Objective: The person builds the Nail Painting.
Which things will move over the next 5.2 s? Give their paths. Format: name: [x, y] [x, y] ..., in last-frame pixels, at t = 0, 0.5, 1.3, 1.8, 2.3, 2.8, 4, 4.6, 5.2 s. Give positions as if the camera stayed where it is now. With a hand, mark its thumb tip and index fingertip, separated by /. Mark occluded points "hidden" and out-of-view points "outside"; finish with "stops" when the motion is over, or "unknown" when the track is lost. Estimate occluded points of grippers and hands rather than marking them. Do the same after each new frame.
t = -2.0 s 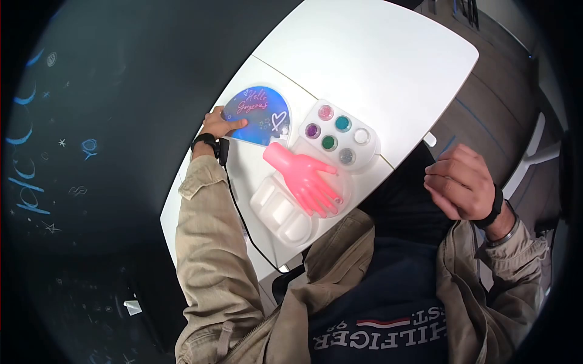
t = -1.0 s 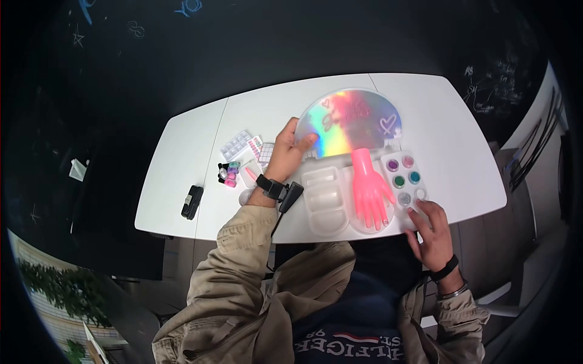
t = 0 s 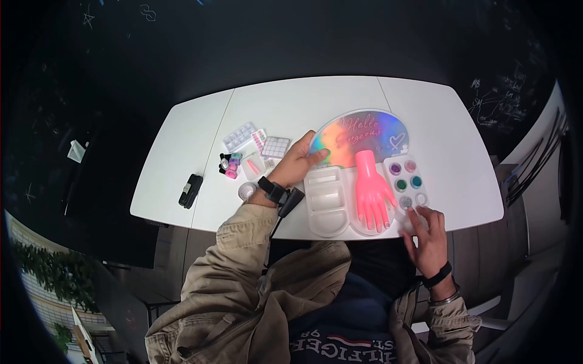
holographic semicircular backdrop: [359, 137] [360, 145] [364, 139] [371, 135] stops
large clear tray of false nails: [240, 136] [240, 136] [240, 136] [240, 136] [240, 136] [240, 136] [230, 113] [326, 134] [342, 143]
left hand: [327, 151]/[328, 143] [329, 162]/[334, 154] [330, 157]/[322, 148] [258, 129]/[252, 121] [221, 151]/[216, 146] [216, 153]/[211, 150] [239, 124]/[218, 103] [332, 139]/[303, 121] [342, 152]/[322, 125]
right hand: [407, 233]/[412, 209] [404, 235]/[411, 209] [402, 237]/[407, 211] [399, 232]/[403, 208] [402, 222]/[403, 203] [403, 219]/[402, 202] [400, 227]/[404, 206] stops

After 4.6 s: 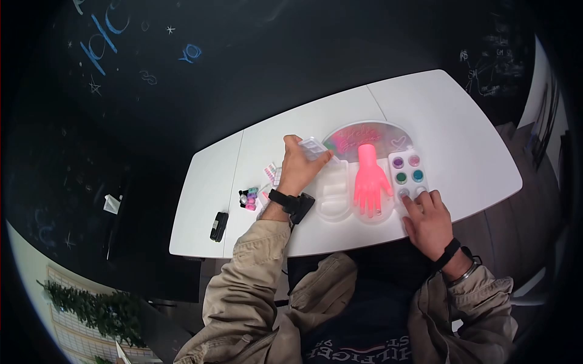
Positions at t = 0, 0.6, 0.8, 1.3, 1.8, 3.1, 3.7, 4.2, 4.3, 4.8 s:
large clear tray of false nails: [315, 149] [329, 154] stops
small gridded tray of false nails: [278, 177] [278, 177] [278, 177] [278, 177] [287, 174] [332, 160] [334, 162] [331, 167] stops
left hand: [327, 152]/[298, 143] [339, 161]/[315, 142] [337, 166]/[314, 142] [295, 168]/[281, 157] [286, 175]/[273, 159] [325, 157]/[325, 153] [325, 162]/[329, 159] [301, 154]/[304, 151] [289, 155]/[290, 151] [286, 176]/[273, 176]

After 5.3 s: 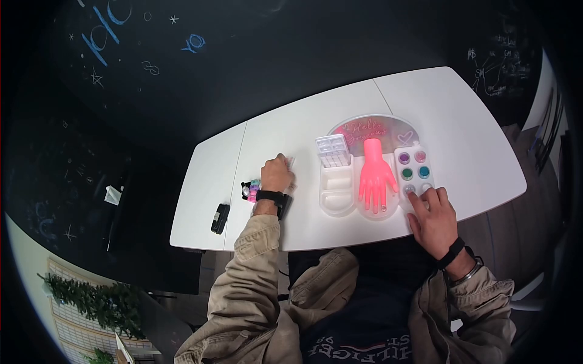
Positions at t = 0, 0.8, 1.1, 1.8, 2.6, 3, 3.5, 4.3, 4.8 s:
colorful nail sticker sheet: [289, 164] [275, 143] [288, 133] [320, 136] [332, 146] stops
clear rectangular plastic lid: [269, 189] [269, 189] [269, 189] [269, 189] [269, 189] [269, 189] [269, 189] [267, 187] [282, 181]
left hand: [286, 171]/[284, 165] [273, 152]/[276, 145] [283, 139]/[279, 139] [307, 143]/[316, 121] [320, 152]/[323, 145] [271, 162]/[270, 153] [252, 197]/[245, 190] [283, 198]/[270, 194] [290, 188]/[278, 180]

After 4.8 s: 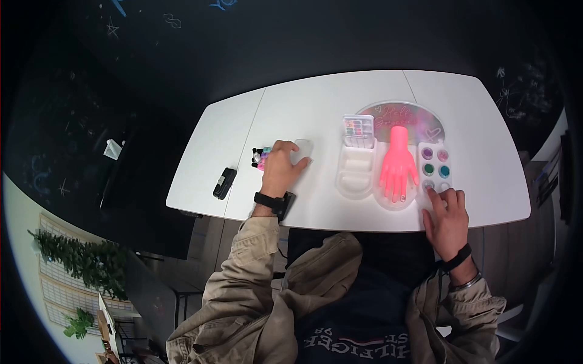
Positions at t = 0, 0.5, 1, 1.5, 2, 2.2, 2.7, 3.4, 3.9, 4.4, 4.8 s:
small pink nail file: hidden hidden [304, 138] [342, 139] [347, 141] stops
small round clear jar: [273, 179] [273, 179] [273, 179] [273, 179] [273, 179] [273, 179] [273, 179] [280, 167] [353, 155] [361, 163] [363, 163]
left hand: [305, 162]/[295, 151] [284, 158]/[283, 157] [308, 142]/[307, 132] [341, 137]/[335, 131] [344, 140]/[342, 137] [340, 143]/[338, 136] [274, 164]/[266, 156] [285, 175]/[277, 158] [353, 165]/[353, 145] [361, 173]/[361, 154] [366, 169]/[362, 156]

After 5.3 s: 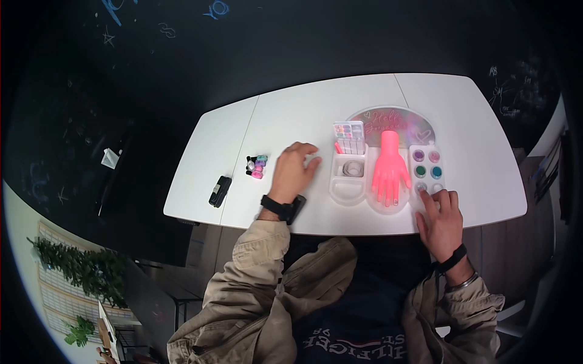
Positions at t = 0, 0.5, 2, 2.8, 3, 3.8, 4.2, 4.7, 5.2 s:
clear rectangular plastic lid: [303, 164] [304, 164] hidden [279, 165] [281, 163] [290, 158] [314, 187] [315, 187] [295, 162]
left hand: [318, 161]/[314, 153] [311, 176]/[293, 159] [299, 164]/[302, 161] [323, 170]/[334, 165] [309, 161]/[315, 152] [293, 167]/[279, 147] [313, 177]/[314, 163] [320, 200]/[316, 174] [302, 161]/[295, 153]

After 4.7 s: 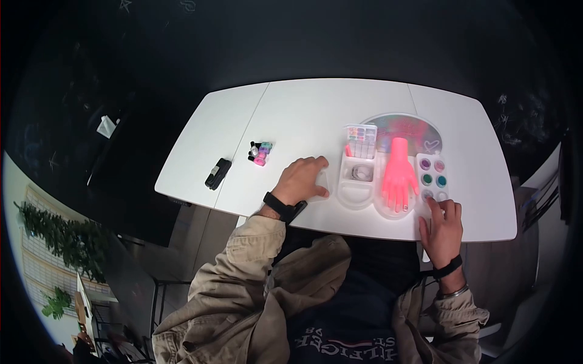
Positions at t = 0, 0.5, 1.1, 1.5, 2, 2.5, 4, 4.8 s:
clear rectangular plastic lid: [322, 181] [307, 152] [356, 170] [356, 171] [358, 170] stops
clear nail polish bottle with black cap: [254, 149] [254, 149] [254, 149] [254, 149] [254, 149] [254, 149] [258, 149] [278, 148]
left hand: [324, 195]/[323, 168] [314, 152]/[308, 143] [351, 166]/[347, 155] [354, 171]/[350, 160] [355, 179]/[349, 164] [355, 188]/[350, 162] [264, 162]/[257, 145] [276, 151]/[272, 137]
right hand: [427, 221]/[431, 198] [403, 214]/[403, 199] [349, 203]/[348, 183] [359, 202]/[365, 181] [366, 200]/[367, 182] [372, 196]/[364, 178] stops

